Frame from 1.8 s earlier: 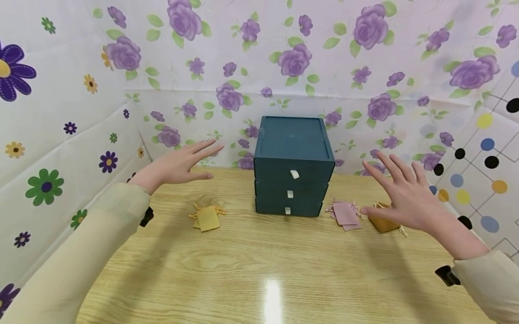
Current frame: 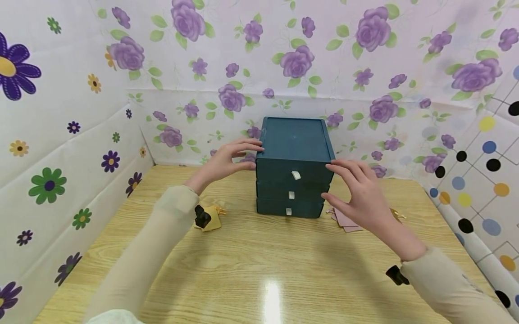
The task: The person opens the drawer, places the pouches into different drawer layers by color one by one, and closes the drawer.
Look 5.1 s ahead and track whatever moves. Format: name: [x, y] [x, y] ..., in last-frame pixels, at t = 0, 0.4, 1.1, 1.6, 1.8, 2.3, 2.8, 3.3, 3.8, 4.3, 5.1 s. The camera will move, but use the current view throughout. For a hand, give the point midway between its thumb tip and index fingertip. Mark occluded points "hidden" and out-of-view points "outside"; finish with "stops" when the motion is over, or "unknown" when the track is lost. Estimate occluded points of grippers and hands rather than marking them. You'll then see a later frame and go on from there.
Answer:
teal plastic drawer with white pull tab: [295, 171] [295, 171] [295, 171] [295, 171] [295, 171] [295, 171] [295, 171] [295, 171] [295, 173] [295, 179] [296, 192]
right hand: [319, 179] [312, 180] [297, 178] [294, 176] [293, 176] [292, 176] [291, 177] [292, 178] [292, 180] [293, 187] [292, 203]

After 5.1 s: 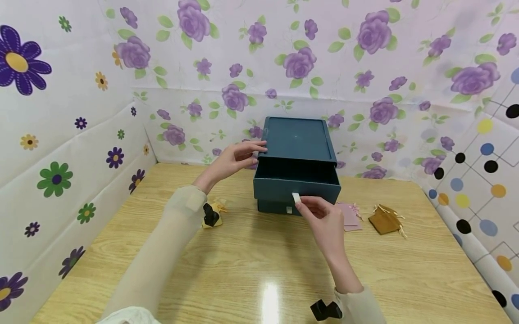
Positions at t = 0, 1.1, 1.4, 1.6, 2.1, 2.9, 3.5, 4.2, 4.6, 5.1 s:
teal plastic drawer with white pull tab: [297, 190] [296, 201] stops
right hand: [293, 200] [293, 218] [292, 221] [292, 222] [293, 223] [293, 223] [301, 223] [359, 210] [378, 197] [384, 193]

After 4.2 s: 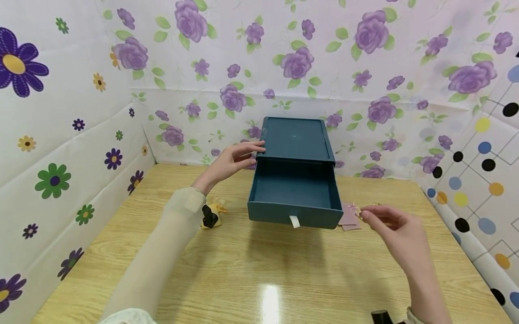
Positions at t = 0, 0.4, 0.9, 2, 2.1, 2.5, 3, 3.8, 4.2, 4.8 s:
brown drawstring pouch: [384, 220] [384, 220] [384, 220] [383, 219] [383, 218] [383, 219] [383, 219] [383, 220] [384, 223] [382, 204]
right hand: [357, 210] [376, 196] [383, 193] [381, 215] [381, 216] [381, 216] [380, 217] [380, 214] [382, 210] [378, 191]

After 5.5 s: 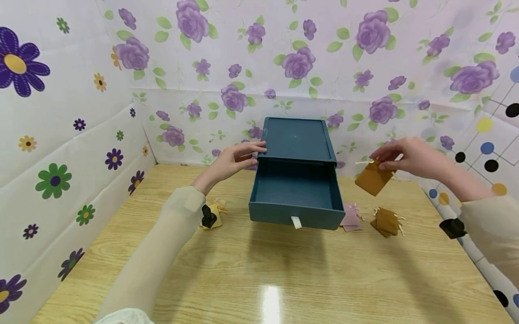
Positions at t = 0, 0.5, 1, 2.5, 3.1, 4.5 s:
brown drawstring pouch: [374, 177] [356, 160] [319, 163] [280, 186] [278, 191] [277, 193]
right hand: [369, 163] [350, 145] [309, 148] [265, 172] [264, 180] [263, 184]

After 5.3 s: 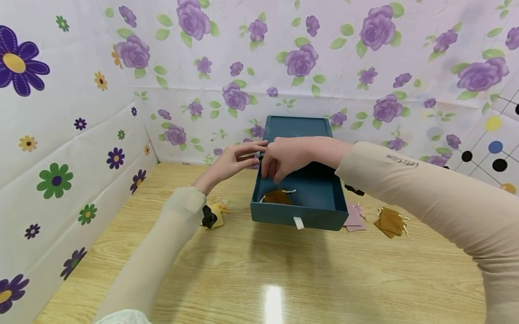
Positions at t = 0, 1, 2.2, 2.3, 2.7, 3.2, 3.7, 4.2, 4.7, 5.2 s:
right hand: [265, 180] [334, 137] [378, 174] [379, 177] [380, 188] [380, 198] [379, 206] [380, 212] [381, 211] [383, 208]

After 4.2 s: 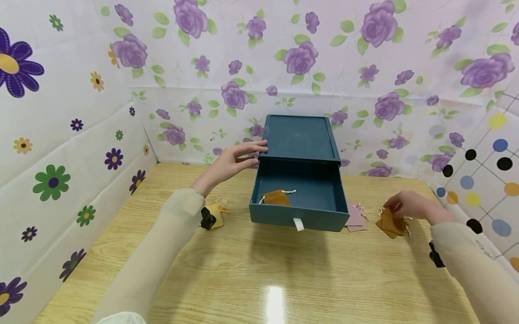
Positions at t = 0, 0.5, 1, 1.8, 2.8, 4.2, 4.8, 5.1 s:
brown drawstring pouch: [392, 221] [393, 222] [394, 220] [398, 211] [396, 167] [318, 154] [297, 176] [293, 183]
right hand: [382, 211] [383, 211] [384, 208] [389, 196] [387, 151] [307, 138] [282, 161] [277, 168]

